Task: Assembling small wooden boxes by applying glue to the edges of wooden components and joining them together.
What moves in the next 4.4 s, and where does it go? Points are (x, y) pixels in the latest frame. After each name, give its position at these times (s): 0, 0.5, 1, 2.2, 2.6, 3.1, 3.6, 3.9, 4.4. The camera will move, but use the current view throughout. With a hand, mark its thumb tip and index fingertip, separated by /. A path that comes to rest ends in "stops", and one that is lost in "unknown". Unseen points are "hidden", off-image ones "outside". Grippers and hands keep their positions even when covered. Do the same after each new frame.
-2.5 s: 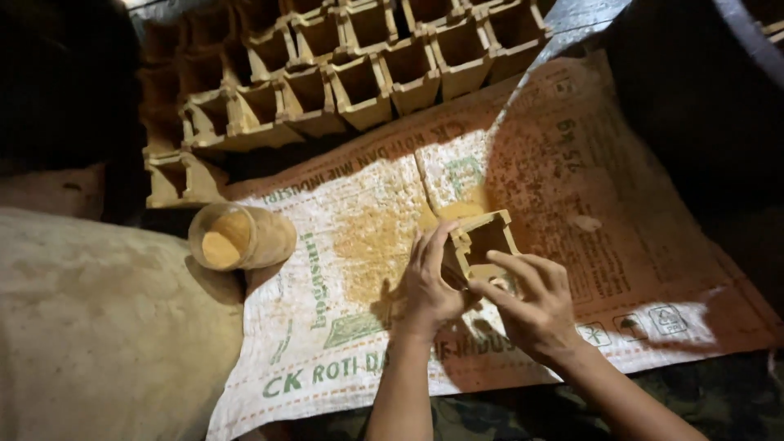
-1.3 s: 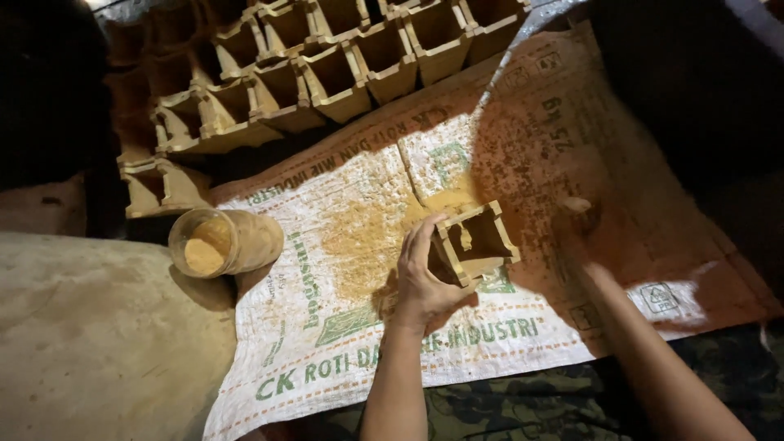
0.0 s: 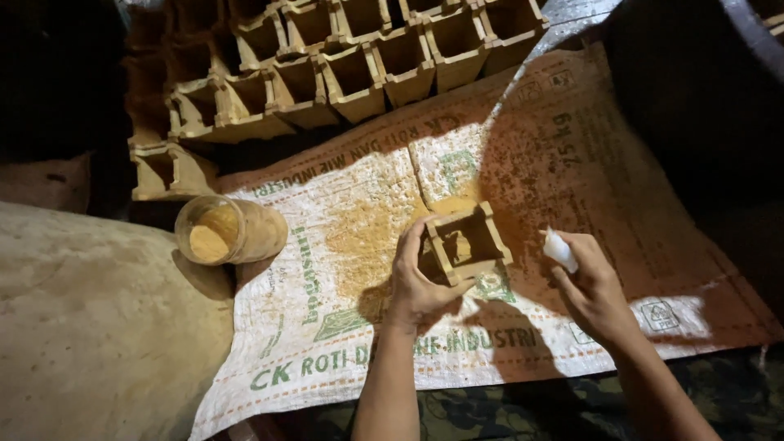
small white glue bottle: (560, 251) (558, 256) (554, 280) (546, 283) stops
right hand: (552, 264)/(552, 241) (547, 277)/(557, 246) (551, 282)/(555, 264) (542, 284)/(547, 268) stops

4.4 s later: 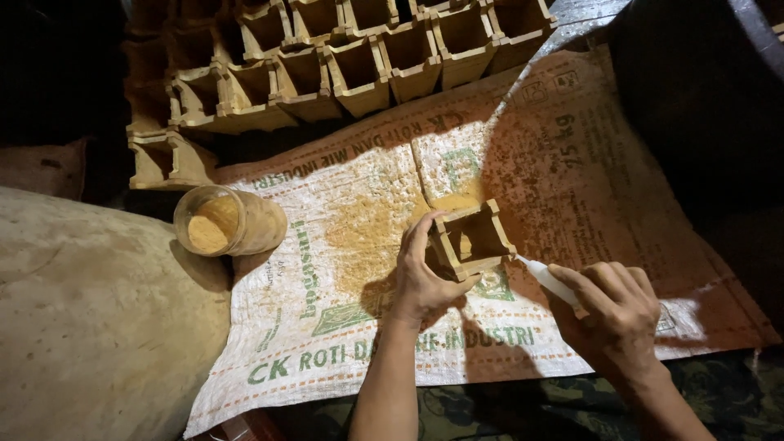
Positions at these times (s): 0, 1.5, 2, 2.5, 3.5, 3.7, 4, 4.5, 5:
small white glue bottle: (554, 283) (556, 241) (545, 237) (542, 238) (549, 235) (538, 239) (504, 243) (496, 245) (497, 243)
left hand: (481, 277)/(437, 214) (488, 279)/(453, 217) (488, 285)/(455, 219) (488, 285)/(453, 218) (486, 284)/(452, 218) (487, 280)/(454, 217) (475, 274)/(463, 217) (471, 271)/(462, 222) (468, 265)/(461, 221)
right hand: (545, 280)/(552, 269) (550, 241)/(562, 228) (545, 238)/(549, 222) (541, 234)/(551, 225) (542, 232)/(555, 225) (532, 237)/(548, 225) (512, 250)/(509, 233) (506, 253)/(498, 235) (507, 251)/(502, 236)

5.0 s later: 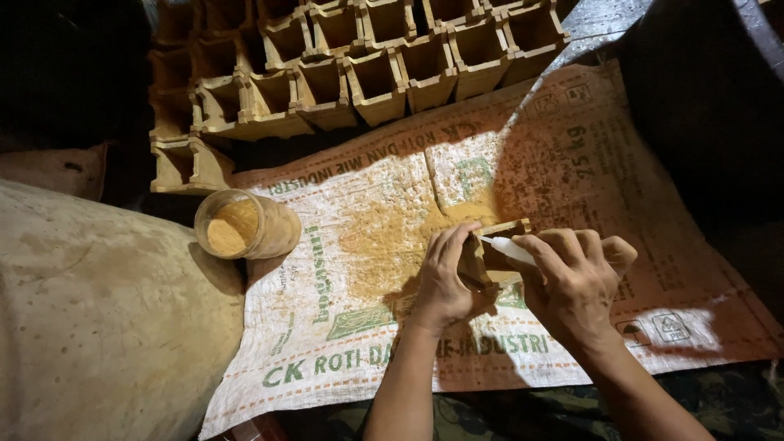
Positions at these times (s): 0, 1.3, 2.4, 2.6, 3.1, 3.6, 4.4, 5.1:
small wooden box: (492, 257) (492, 256) (487, 243) (487, 243) (486, 243) (468, 232) (425, 235) (474, 241)
small white glue bottle: (513, 250) (513, 248) (516, 282) (518, 282) (521, 282) (567, 232) (574, 234) (576, 232)
left hand: (482, 272)/(475, 228) (480, 270)/(474, 225) (476, 272)/(453, 215) (480, 270)/(453, 215) (496, 271)/(453, 214) (480, 257)/(438, 209) (383, 233)/(398, 225) (502, 260)/(459, 216)
right hand: (523, 258)/(519, 243) (529, 253)/(521, 238) (526, 277)/(519, 269) (529, 275)/(523, 270) (526, 276)/(525, 270) (555, 245)/(573, 228) (560, 230)/(575, 223) (491, 231)/(480, 225)

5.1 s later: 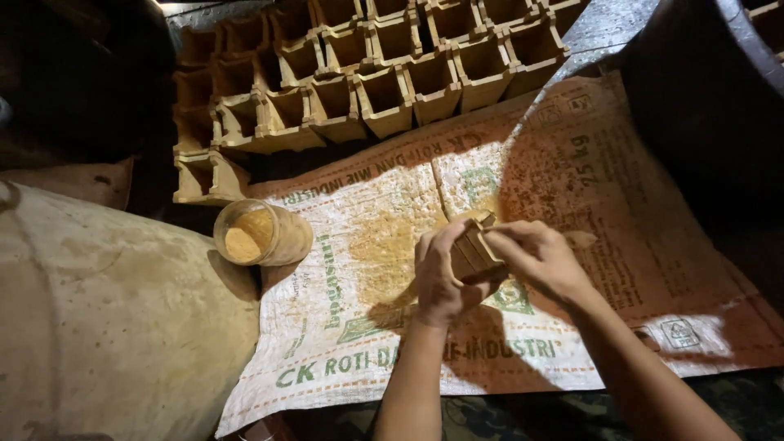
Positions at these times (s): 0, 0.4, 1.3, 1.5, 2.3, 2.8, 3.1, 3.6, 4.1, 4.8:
small wooden box: (475, 251) (547, 194) outside outside hidden hidden hidden hidden hidden hidden
small wooden box: (534, 55) (534, 55) (534, 55) (534, 55) (534, 55) (534, 55) (537, 48) (539, 109) (412, 224) (387, 227)
left hand: (503, 269)/(460, 227) (418, 248)/(379, 222) (386, 234)/(383, 227) (389, 234)/(384, 224) (413, 226)/(409, 220) (420, 224)/(414, 217) (419, 224)/(414, 217) (425, 227)/(405, 207) (445, 251)/(433, 239) (360, 237)/(352, 248)
right hand: (492, 241)/(483, 236) (565, 222)/(568, 220) outside outside (708, 65)/(706, 93) (520, 104)/(507, 60) (527, 80)/(525, 70) (549, 139)/(545, 132) (449, 263)/(428, 229) (488, 288)/(488, 273)

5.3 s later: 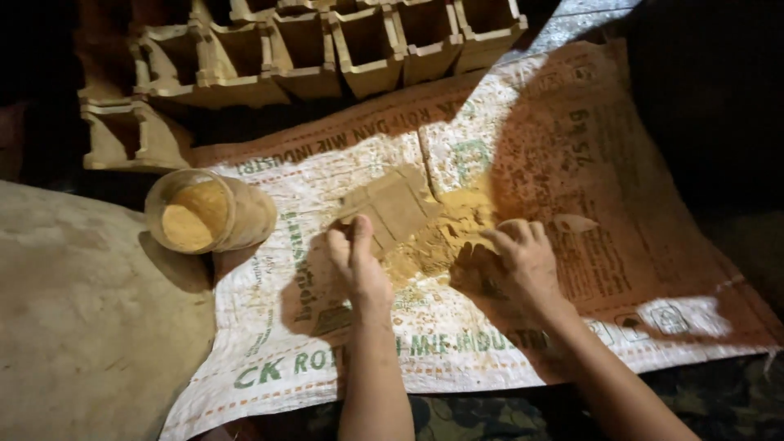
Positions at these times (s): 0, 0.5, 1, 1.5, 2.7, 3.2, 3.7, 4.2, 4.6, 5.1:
small wooden box: (387, 211) (430, 223) (441, 224) (444, 225) (445, 225) (450, 222) (451, 221) (452, 222) (442, 220) (449, 220)
left hand: (371, 218)/(361, 224) (405, 219)/(400, 219) (417, 227)/(410, 227) (430, 236)/(427, 255) (429, 246)/(430, 240) (433, 241)/(435, 249) (434, 240)/(437, 249) (432, 238)/(434, 246) (425, 232)/(426, 245) (444, 251)/(435, 247)
right hand: (489, 256)/(485, 239) (496, 237)/(492, 231) (475, 214)/(482, 196) (489, 211)/(486, 196) (484, 211)/(490, 198) (475, 222)/(493, 199) (485, 209)/(494, 197) (469, 219)/(492, 198) (492, 245)/(494, 239) (488, 223)/(490, 216)

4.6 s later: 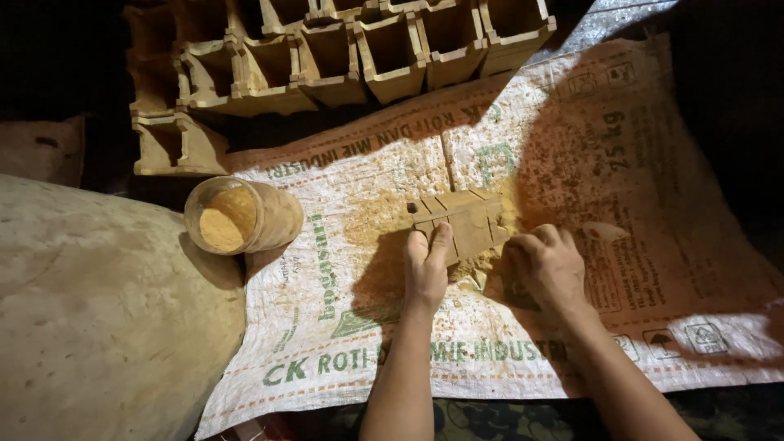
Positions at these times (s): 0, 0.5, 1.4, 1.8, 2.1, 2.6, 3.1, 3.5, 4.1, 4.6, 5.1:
small wooden box: (459, 225) (467, 224) (477, 232) (482, 235) (481, 235) (478, 236) (471, 232) (477, 239) (478, 234) (471, 230) (480, 239)
left hand: (444, 236)/(446, 249) (463, 255)/(455, 250) (472, 257)/(462, 260) (483, 262)/(460, 269) (479, 265)/(465, 259) (476, 263)/(460, 254) (468, 263)/(454, 253) (473, 266)/(462, 260) (476, 266)/(463, 257) (465, 257)/(451, 249) (474, 272)/(465, 259)
right hand: (514, 249)/(517, 243) (508, 228)/(509, 221) (501, 224)/(507, 209) (499, 228)/(499, 214) (496, 235)/(496, 211) (498, 210)/(499, 192) (517, 235)/(522, 235) (497, 231)/(498, 228) (497, 207)/(498, 200) (520, 247)/(521, 243) (501, 235)/(497, 230)

